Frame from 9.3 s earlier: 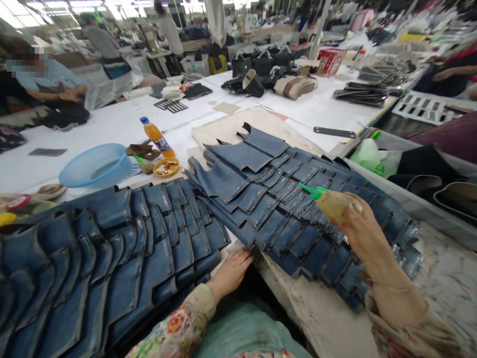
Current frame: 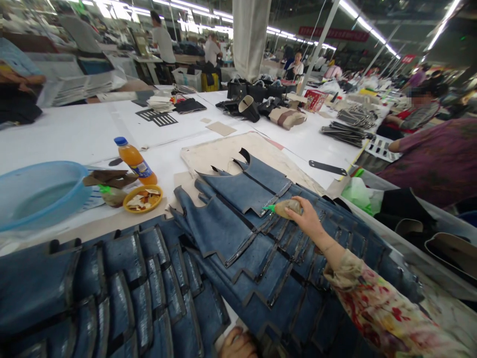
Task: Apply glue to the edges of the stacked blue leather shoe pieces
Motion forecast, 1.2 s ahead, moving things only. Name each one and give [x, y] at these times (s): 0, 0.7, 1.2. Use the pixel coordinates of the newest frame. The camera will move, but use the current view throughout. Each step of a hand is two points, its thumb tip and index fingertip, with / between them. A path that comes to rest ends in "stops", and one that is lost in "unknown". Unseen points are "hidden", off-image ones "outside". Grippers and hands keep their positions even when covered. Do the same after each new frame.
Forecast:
glue squeeze bottle with green nozzle: [287, 209] [289, 212] [298, 223]
right hand: [285, 210]/[290, 200] [288, 213]/[293, 201] [304, 217]/[299, 216]

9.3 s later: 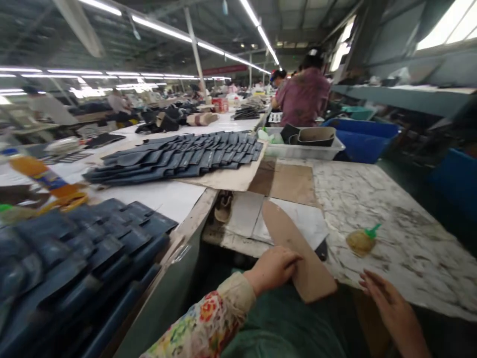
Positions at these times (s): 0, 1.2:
glue squeeze bottle with green nozzle: [361, 242] [330, 245]
left hand: [299, 266]/[305, 261] [329, 269]/[314, 228]

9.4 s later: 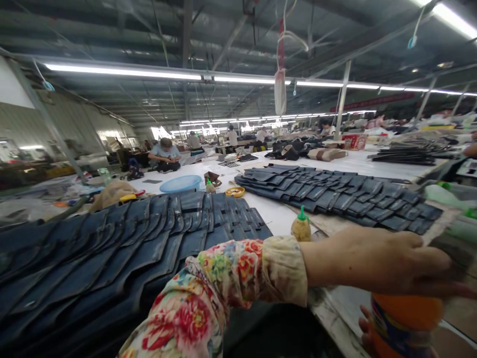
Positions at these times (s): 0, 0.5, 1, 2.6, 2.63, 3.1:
orange soda bottle with blue cap: [402, 320] [372, 331] [390, 310] [373, 306] [374, 306] [373, 300]
left hand: [459, 297]/[419, 273] [418, 306]/[420, 320] [401, 247]/[371, 249] [405, 278]/[374, 265] [401, 279]/[377, 266] [380, 277]/[379, 269]

